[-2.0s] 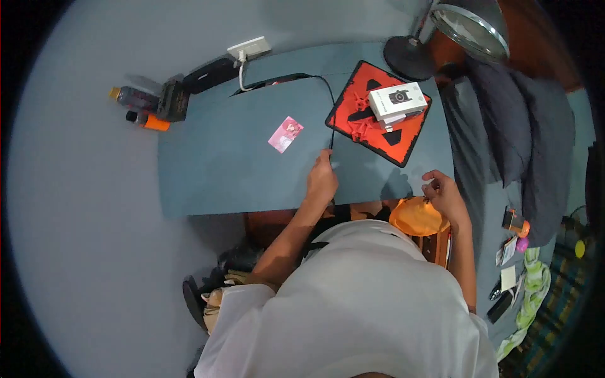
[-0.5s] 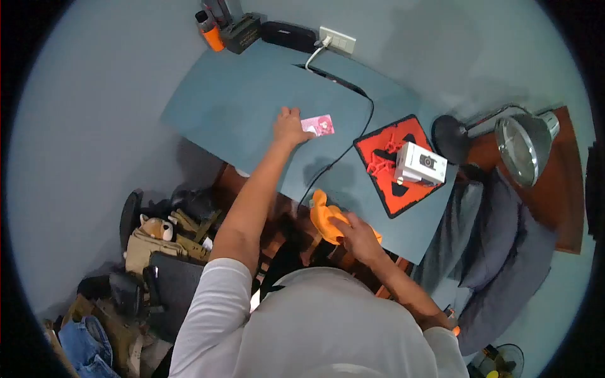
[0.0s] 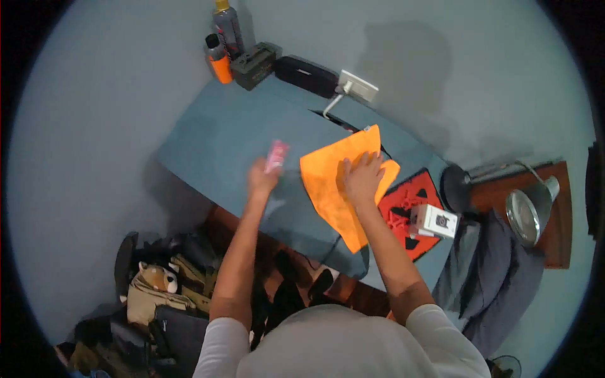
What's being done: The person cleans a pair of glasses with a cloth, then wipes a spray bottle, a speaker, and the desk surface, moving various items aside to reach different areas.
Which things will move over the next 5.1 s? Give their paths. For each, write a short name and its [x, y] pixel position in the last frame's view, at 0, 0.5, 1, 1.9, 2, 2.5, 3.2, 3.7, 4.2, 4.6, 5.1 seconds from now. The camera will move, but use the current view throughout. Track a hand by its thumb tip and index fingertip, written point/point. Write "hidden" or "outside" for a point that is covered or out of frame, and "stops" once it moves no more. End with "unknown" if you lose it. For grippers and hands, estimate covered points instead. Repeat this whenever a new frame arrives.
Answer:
small pink box: [276, 157] [209, 150] [201, 154] [153, 235] [157, 239] [169, 260] [184, 239] [220, 220] [256, 142] stops
orange cloth: [344, 184] [290, 135] [265, 143] [193, 156] [192, 167] [277, 221] [207, 139] [298, 187] [342, 148] [350, 131] [399, 157]
left hand: [277, 164]/[269, 165] [218, 152]/[216, 156] [208, 155]/[208, 156] [157, 233]/[158, 233] [161, 236]/[161, 236] [174, 258]/[172, 257] [188, 238]/[186, 237] [228, 224]/[219, 221] [258, 148]/[251, 140] stops
right hand: [347, 159]/[367, 151] [261, 117]/[278, 99] [241, 154]/[244, 130] [166, 161]/[169, 139] [179, 186]/[168, 167] [264, 235]/[252, 216] [192, 129]/[196, 109] [286, 178]/[305, 153] [338, 120]/[353, 109] [339, 104]/[346, 95] [415, 138]/[430, 143]

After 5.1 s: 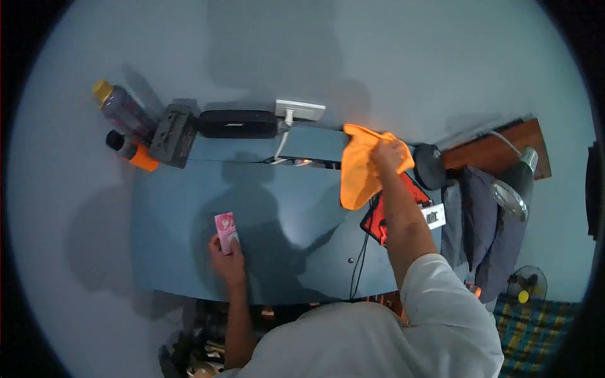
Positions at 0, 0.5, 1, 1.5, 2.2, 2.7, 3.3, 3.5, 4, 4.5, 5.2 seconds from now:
small pink box: [227, 232] [226, 233] [227, 232] [230, 231] [229, 234] [190, 244] [199, 234] stops
orange cloth: [367, 163] [343, 132] [317, 146] [395, 160] [316, 150] [237, 210] [230, 204] [226, 191] [221, 175] [234, 164] [248, 226]
black portable speaker: [237, 124] [237, 124] [237, 124] [237, 124] [237, 124] [237, 124] [237, 124] [245, 124] [254, 112] [251, 118] [238, 125]
left hand: [231, 236]/[219, 232] [233, 237]/[221, 232] [233, 237]/[221, 231] [234, 236]/[222, 231] [232, 236]/[220, 231] [195, 245]/[180, 239] [229, 134]/[239, 98] [238, 134]/[246, 110] [247, 122]/[254, 97] [245, 132]/[249, 105] [236, 137]/[245, 112]
right hand: [377, 138]/[393, 137] [317, 112]/[316, 102] [321, 116]/[317, 111] [392, 137]/[408, 138] [307, 152]/[307, 147] [229, 214]/[221, 191] [220, 206]/[213, 183] [214, 189]/[213, 164] [210, 145]/[222, 128] [273, 117]/[260, 102] [242, 247]/[228, 227]

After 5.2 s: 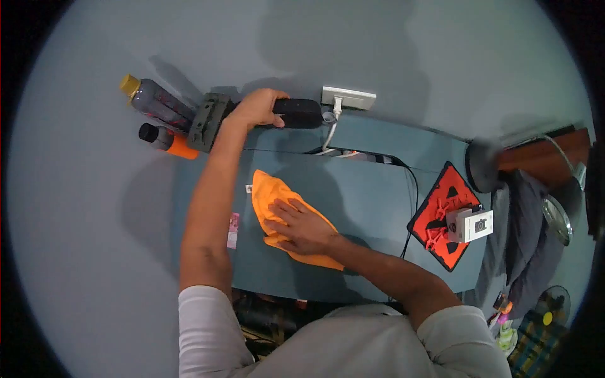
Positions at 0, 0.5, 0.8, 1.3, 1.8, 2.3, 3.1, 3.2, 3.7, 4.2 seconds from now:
orange cloth: [289, 219] [360, 185] [369, 150] [368, 284] [462, 298] [449, 281] [462, 273] [464, 272] [465, 264] [464, 261]
red and black tablet case with white boxes and red clips: [448, 216] [448, 216] [448, 216] [448, 216] [452, 221] [452, 219] [445, 223] [445, 224] [442, 228] [443, 223]
left hand: [279, 125]/[289, 99] [278, 123]/[289, 98] [284, 124]/[290, 91] [346, 134]/[349, 108] [433, 213]/[432, 201] [428, 207]/[427, 206] [424, 239]/[421, 235] [425, 243]/[422, 239] [432, 237]/[423, 231] [432, 220]/[422, 209]
right hand: [280, 241]/[268, 220] [348, 169]/[363, 151] [366, 133]/[378, 122] [364, 278]/[352, 267] [473, 282]/[468, 272] [463, 255]/[460, 250] [469, 250]/[466, 243] [470, 248]/[468, 243] [468, 234]/[469, 234] [466, 229]/[468, 227]

